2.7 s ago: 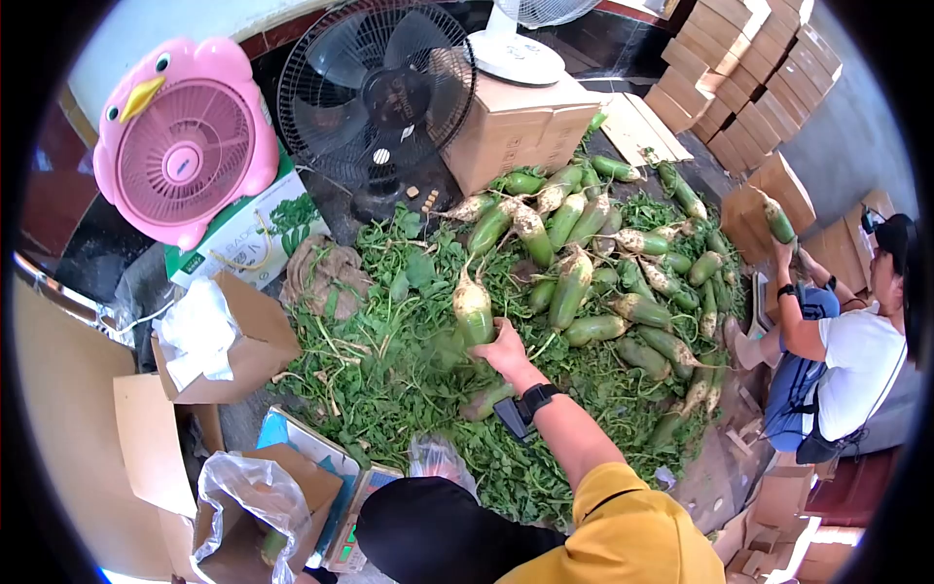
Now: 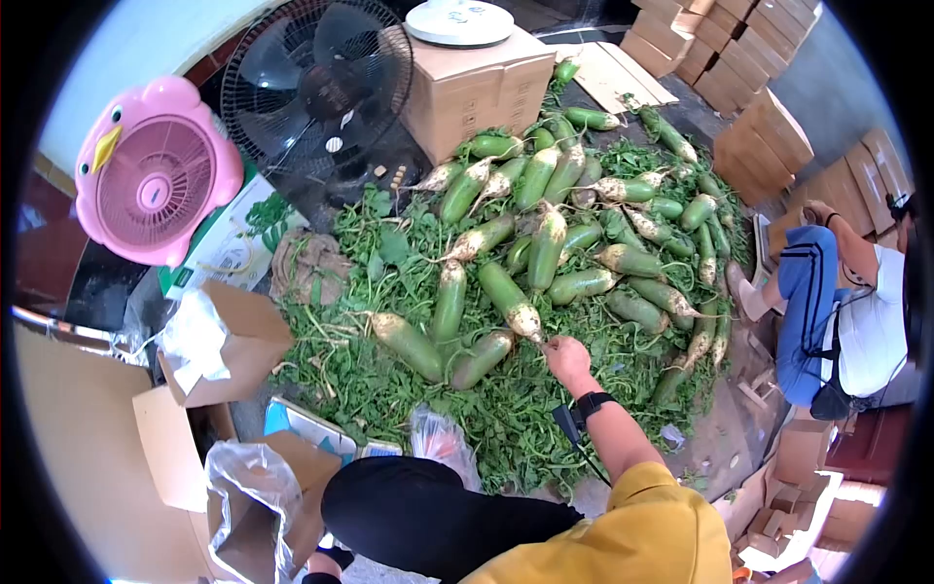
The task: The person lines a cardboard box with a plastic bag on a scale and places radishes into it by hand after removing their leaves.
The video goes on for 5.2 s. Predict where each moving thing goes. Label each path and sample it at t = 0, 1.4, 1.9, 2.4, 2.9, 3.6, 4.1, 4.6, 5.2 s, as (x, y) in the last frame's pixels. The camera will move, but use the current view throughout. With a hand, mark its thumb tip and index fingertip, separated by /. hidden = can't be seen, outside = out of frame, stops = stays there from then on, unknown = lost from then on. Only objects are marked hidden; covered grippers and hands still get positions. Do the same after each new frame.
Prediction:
green radish with brownish root: hidden (372, 374) (399, 367) (497, 379) (528, 380) (520, 388) stops

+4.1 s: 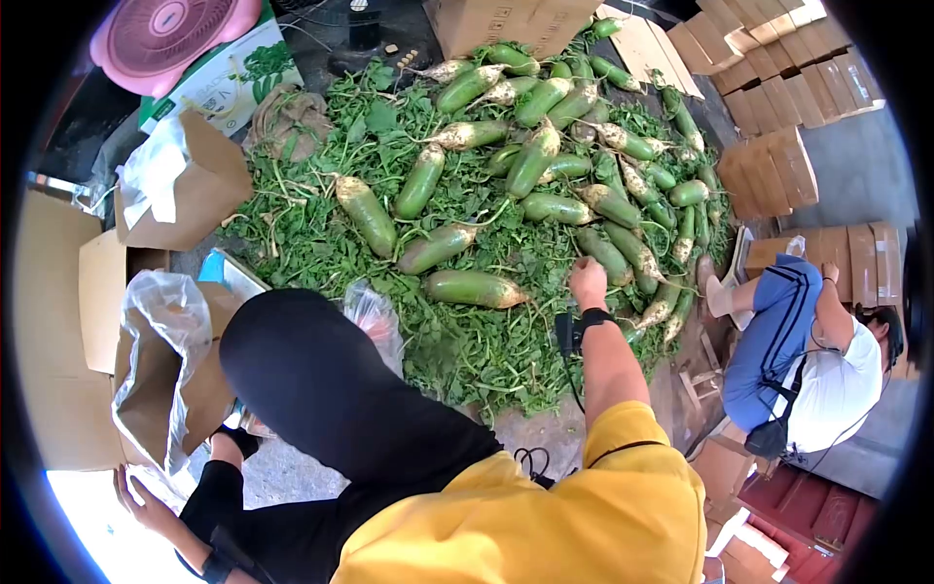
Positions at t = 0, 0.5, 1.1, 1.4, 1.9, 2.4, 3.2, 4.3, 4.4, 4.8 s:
large green radish with long root tip: (603, 255) (604, 251) (608, 266) (633, 248) (545, 299) (542, 301) (536, 235) (491, 238) (486, 233) (452, 242)
right hand: (576, 261)/(578, 261) (588, 244)/(595, 228) (592, 273)/(601, 247) (616, 255)/(644, 240) (574, 335)/(580, 320) (544, 308)/(563, 295) (552, 254)/(543, 218) (476, 256)/(493, 201) (474, 252)/(488, 202) (447, 258)/(453, 214)

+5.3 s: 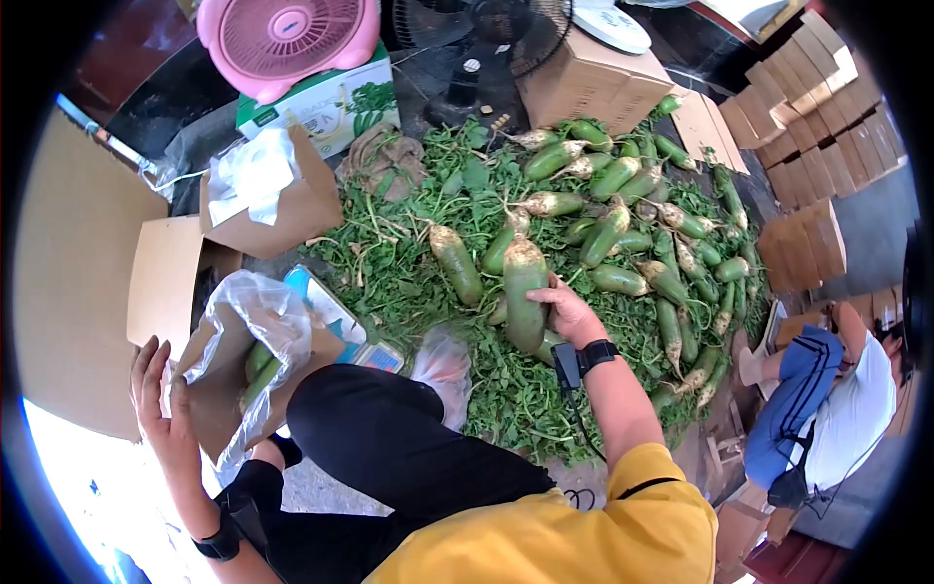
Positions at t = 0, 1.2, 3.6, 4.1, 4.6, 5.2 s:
large green radish with long root tip: (525, 295) (489, 258) stops
plump green radish with muddy skin: (651, 201) (651, 201) (659, 207) (661, 213) (533, 168) (483, 159)
left hand: (173, 376)/(166, 347) (175, 402)/(170, 385) (180, 405)/(172, 391) (171, 378)/(168, 362) (413, 214)/(427, 179) (400, 287)/(390, 271)
right hand: (527, 291)/(524, 266) (523, 266)/(527, 252) (665, 232)/(664, 237) (725, 184)/(713, 183) (644, 119)/(638, 118) (494, 48)/(492, 70)

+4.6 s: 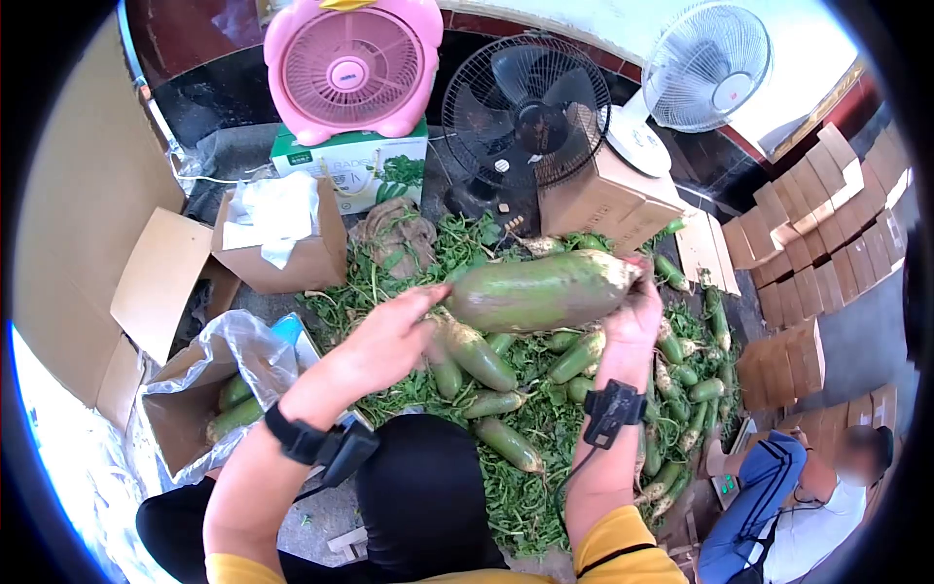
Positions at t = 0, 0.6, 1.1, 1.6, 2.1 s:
plump green radish with muddy skin: (540, 292) (481, 282) (287, 286) (122, 426) (161, 418)
left hand: (425, 321)/(443, 289) (395, 377)/(388, 358) (141, 414)/(141, 391) (161, 425)/(153, 393) (142, 414)/(145, 387)
right hand: (650, 259)/(645, 259) (535, 182)/(528, 204) (253, 84)/(254, 142) (125, 375)/(141, 382) (200, 393)/(197, 376)

